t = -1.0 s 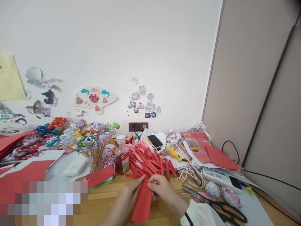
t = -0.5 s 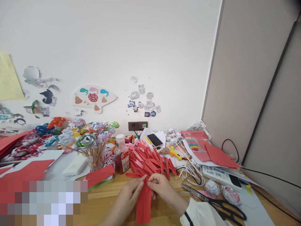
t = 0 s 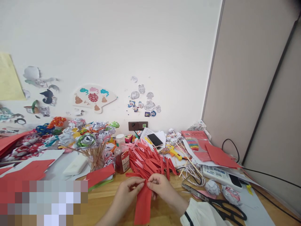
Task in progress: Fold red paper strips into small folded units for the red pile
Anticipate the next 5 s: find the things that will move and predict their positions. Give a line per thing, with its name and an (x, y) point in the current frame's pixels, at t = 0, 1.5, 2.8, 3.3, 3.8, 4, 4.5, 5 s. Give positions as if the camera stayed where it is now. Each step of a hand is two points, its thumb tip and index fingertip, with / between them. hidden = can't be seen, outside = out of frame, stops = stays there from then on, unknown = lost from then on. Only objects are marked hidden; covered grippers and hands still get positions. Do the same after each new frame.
red paper strip: (143, 202) (144, 207) (139, 192) (142, 181) (142, 180) (144, 179) stops
left hand: (144, 183)/(147, 183) (146, 187)/(142, 193) (136, 173)/(133, 180) (142, 177)/(141, 185) (143, 180)/(141, 185) (145, 182)/(143, 185) (149, 188)/(147, 186) (150, 188)/(146, 183)
right hand: (146, 183)/(148, 185) (145, 190)/(147, 191) (147, 185)/(144, 179) (148, 187)/(143, 185) (145, 192)/(143, 193) (145, 190)/(144, 189) (146, 188)/(146, 184) (148, 180)/(147, 178)

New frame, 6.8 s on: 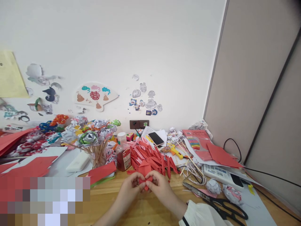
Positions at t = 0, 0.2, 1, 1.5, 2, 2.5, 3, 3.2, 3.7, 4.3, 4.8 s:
red paper strip: (145, 175) (145, 175) (145, 177) (146, 178) (146, 179) (145, 184) (146, 187) (146, 188) (147, 190) (148, 188) (146, 203)
left hand: (149, 182)/(145, 181) (148, 181)/(144, 182) (141, 175)/(138, 172) (142, 176)/(144, 175) (139, 173)/(141, 171) (142, 175)/(142, 179) (147, 181)/(146, 182) (147, 183)/(146, 184) (147, 183)/(145, 190) (146, 183)/(146, 185) (147, 195)/(143, 203)
right hand: (146, 183)/(145, 180) (144, 186)/(144, 179) (153, 176)/(151, 170) (153, 175)/(152, 175) (154, 174)/(152, 172) (155, 179)/(149, 180) (148, 183)/(146, 183) (149, 184)/(147, 184) (150, 184)/(148, 187) (154, 178)/(155, 185) (147, 186)/(146, 191)

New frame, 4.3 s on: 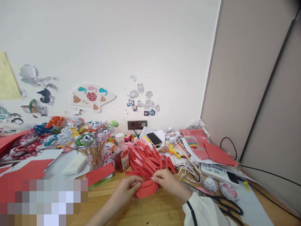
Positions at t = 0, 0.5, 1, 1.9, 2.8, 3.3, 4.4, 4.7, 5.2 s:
red paper strip: (147, 189) (144, 203) (148, 189) (145, 178) (145, 179) (145, 184) stops
left hand: (144, 183)/(145, 186) (146, 196)/(141, 204) (148, 184)/(144, 184) (142, 177)/(139, 179) (140, 175)/(141, 178) (148, 182)/(146, 184) (144, 180)/(140, 183) (145, 183)/(143, 186) (144, 185)/(142, 182)
right hand: (152, 178)/(154, 185) (146, 187)/(145, 191) (148, 183)/(146, 186) (147, 182)/(147, 181) (151, 176)/(147, 176) (147, 185)/(144, 183) (147, 188)/(147, 187) (146, 190)/(146, 190) (148, 182)/(145, 180)

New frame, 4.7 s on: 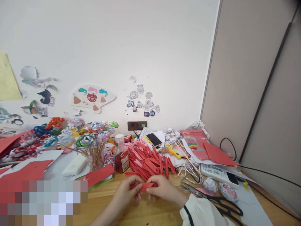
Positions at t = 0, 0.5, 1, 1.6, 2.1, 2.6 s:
red paper strip: (146, 186) (144, 185) (145, 185) (142, 184) (143, 180) (140, 180)
left hand: (145, 184)/(143, 187) (143, 186)/(142, 183) (145, 183)/(143, 185) (143, 182)/(136, 186) (141, 177)/(137, 183) (136, 172)/(132, 182)
right hand: (146, 191)/(146, 192) (148, 183)/(145, 181) (147, 185)/(148, 183) (150, 183)/(154, 186) (149, 181)/(150, 190) (147, 185)/(148, 192)

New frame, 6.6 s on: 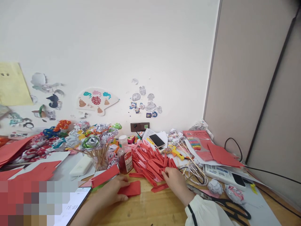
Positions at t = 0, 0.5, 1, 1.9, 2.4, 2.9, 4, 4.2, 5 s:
red paper strip: (129, 189) (129, 189) (129, 189) (142, 186) (141, 190) (144, 188) (145, 186) (146, 186) (144, 189)
left hand: (126, 200)/(132, 185) (126, 195)/(132, 193) (126, 195)/(128, 198) (142, 178)/(137, 186) (144, 187)/(143, 189) (149, 189)/(149, 193) (148, 182)/(145, 195) stops
right hand: (164, 171)/(166, 177) (164, 170)/(166, 176) (164, 171)/(165, 176) (152, 186)/(148, 169) (150, 189)/(146, 187) (149, 184)/(150, 176) (150, 178)/(153, 180) (150, 178)/(154, 180) (147, 182)/(151, 186)

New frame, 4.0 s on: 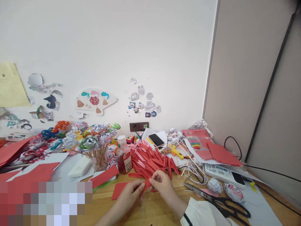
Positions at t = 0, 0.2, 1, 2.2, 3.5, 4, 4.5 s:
red paper strip: (145, 186) (145, 187) (143, 189) (145, 177) (139, 197) (140, 194) (141, 195)
left hand: (147, 182)/(144, 195) (147, 182)/(145, 194) (147, 184)/(144, 193) (145, 182)/(142, 188) (145, 181)/(150, 197) (148, 184)/(148, 187) unknown
right hand: (149, 178)/(153, 180) (149, 178)/(153, 180) (146, 182)/(151, 186) (158, 170)/(156, 175) (147, 182)/(149, 188) (148, 181)/(147, 183) (148, 182)/(146, 182)

